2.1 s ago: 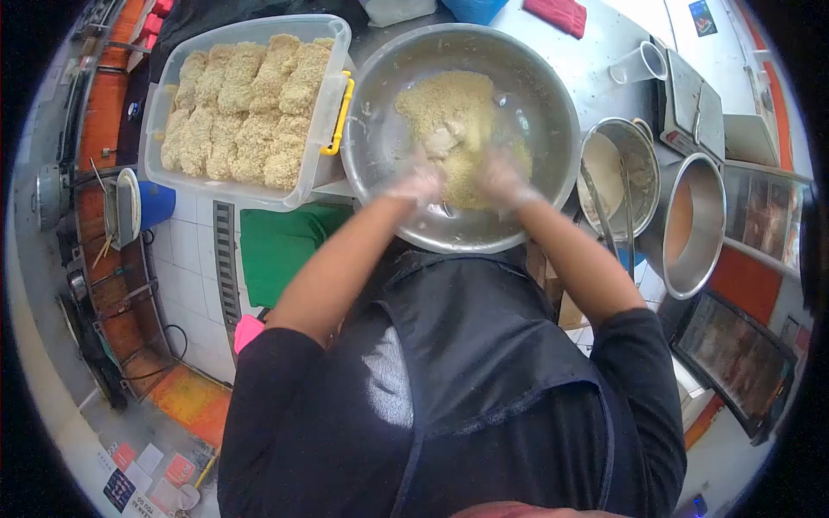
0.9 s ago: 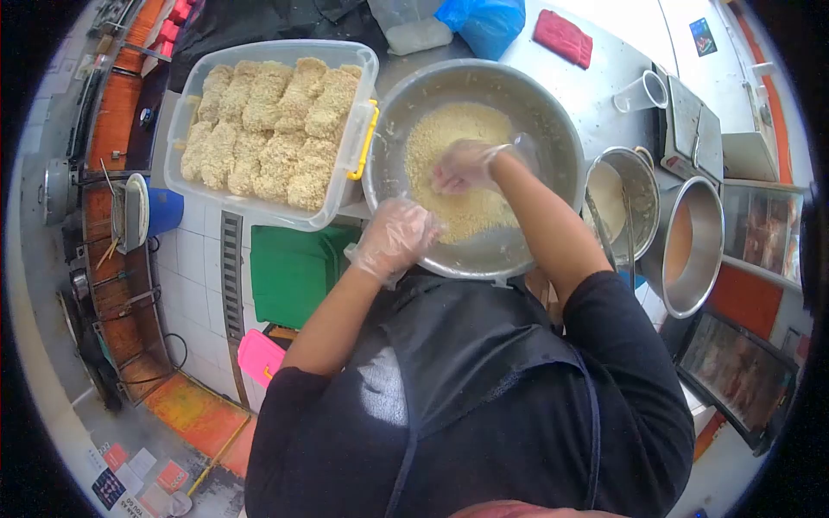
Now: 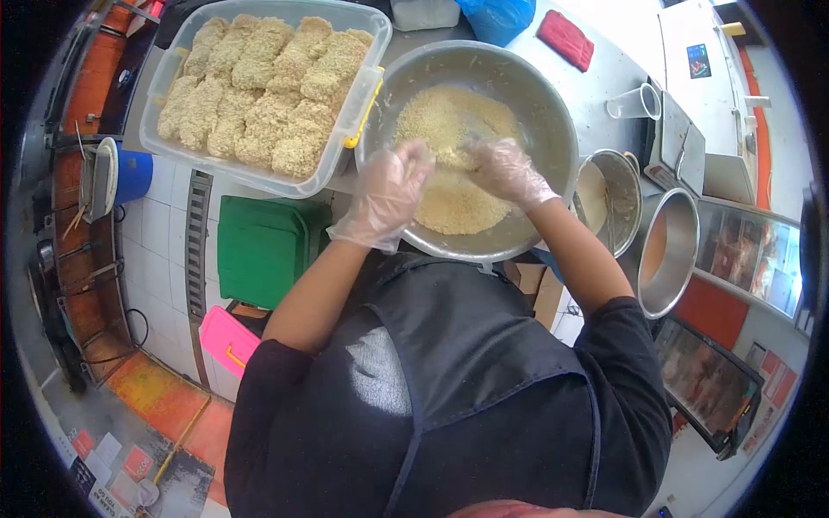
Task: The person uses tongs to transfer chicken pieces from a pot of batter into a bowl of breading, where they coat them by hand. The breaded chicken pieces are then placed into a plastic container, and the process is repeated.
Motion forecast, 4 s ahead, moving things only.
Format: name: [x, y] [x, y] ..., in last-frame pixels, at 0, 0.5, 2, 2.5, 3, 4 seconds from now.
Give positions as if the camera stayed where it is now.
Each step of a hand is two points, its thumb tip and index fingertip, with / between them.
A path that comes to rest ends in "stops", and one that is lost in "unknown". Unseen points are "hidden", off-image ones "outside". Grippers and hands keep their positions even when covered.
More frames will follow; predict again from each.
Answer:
chicken piece: [453, 153] [458, 139] [460, 140] [542, 150] [240, 68] [291, 59]
left hand: [431, 168]/[420, 153] [466, 177]/[457, 175] [157, 115]/[159, 105] [157, 116]/[171, 105] [149, 120]/[154, 108] [173, 109]/[180, 103]
right hand: [466, 188]/[463, 157] [450, 205]/[456, 181] [467, 147]/[483, 138] [561, 146]/[569, 130] [250, 55]/[260, 31] [312, 70]/[330, 39]

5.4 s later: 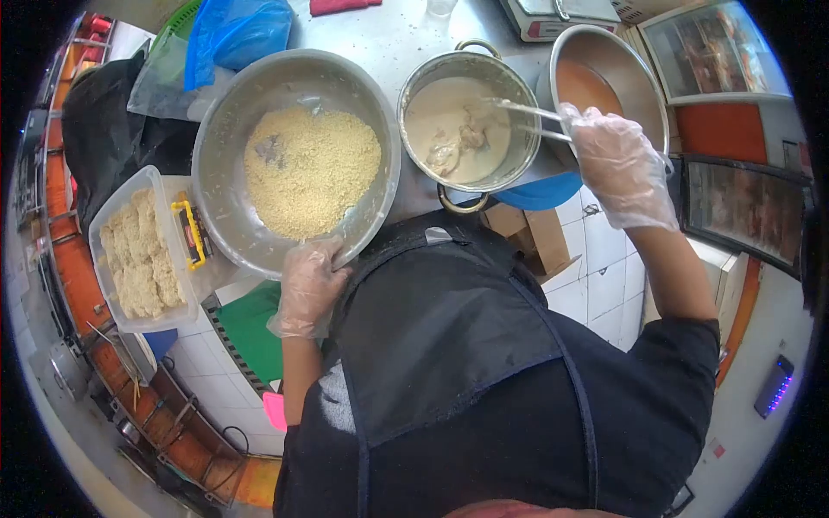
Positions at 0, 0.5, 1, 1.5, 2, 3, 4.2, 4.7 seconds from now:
chicken piece: [456, 146] [456, 146] [451, 143] [450, 139] [433, 157] [400, 97] [309, 161] hidden
metal tongs: [544, 122] [521, 116] [505, 106] [514, 114] [498, 170] [489, 131] [474, 179] [474, 179]
left hand: [344, 269]/[339, 249] [347, 268]/[326, 232] [313, 237]/[297, 211] [296, 226]/[281, 208] [287, 159]/[259, 144] [249, 163]/[235, 155] [328, 236]/[332, 227] [287, 182]/[274, 178]
right hand: [587, 132]/[584, 125] [583, 146]/[577, 134] [560, 141]/[553, 126] [567, 160]/[561, 133] [559, 206]/[548, 178] [531, 206]/[529, 169] [334, 229]/[333, 193] [329, 187]/[342, 169]

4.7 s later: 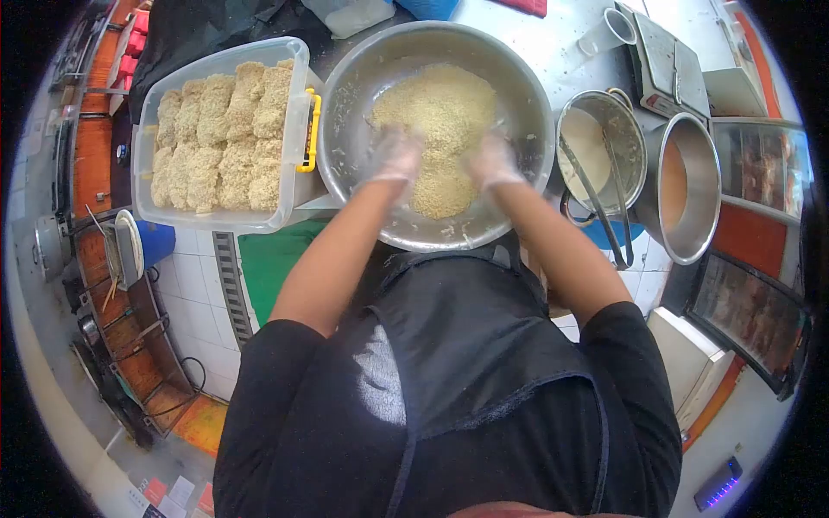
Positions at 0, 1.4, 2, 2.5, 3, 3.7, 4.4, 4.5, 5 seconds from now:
chicken piece: hidden [433, 165] [440, 131] [430, 122] [429, 130] [420, 129] [503, 99] [456, 80] [220, 174]
left hand: [423, 130]/[400, 122] [398, 153]/[393, 146] [445, 173]/[440, 159] [413, 168]/[410, 159] [424, 209]/[417, 206] [134, 191]/[147, 183] [138, 187]/[151, 182] stops
right hand: [463, 153]/[474, 143] [441, 169]/[427, 141] [437, 190]/[451, 165] [427, 109]/[417, 113] [432, 116]/[426, 123] [419, 132]/[439, 120] [491, 84]/[499, 83] [456, 71]/[458, 67] [209, 160]/[214, 144]

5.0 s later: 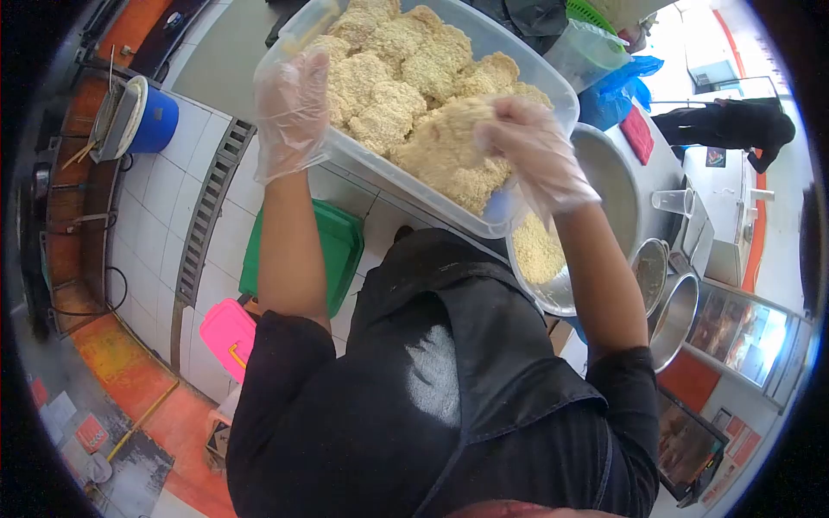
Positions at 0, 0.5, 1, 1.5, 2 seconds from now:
chicken piece: [449, 137] [434, 146] [477, 158] hidden hidden
metal tongs: hidden hidden [632, 288] [662, 304] [657, 285]
battered chicken piece: hidden hidden hidden [642, 295] [653, 282]
left hand: [328, 54]/[317, 58] [328, 58]/[316, 61] [446, 131]/[447, 121] [561, 286]/[570, 275] [563, 318]/[576, 305]
right hand: [491, 127]/[488, 112] [432, 149]/[440, 89] [642, 296]/[664, 280] [668, 334]/[675, 321] [668, 315]/[667, 307]

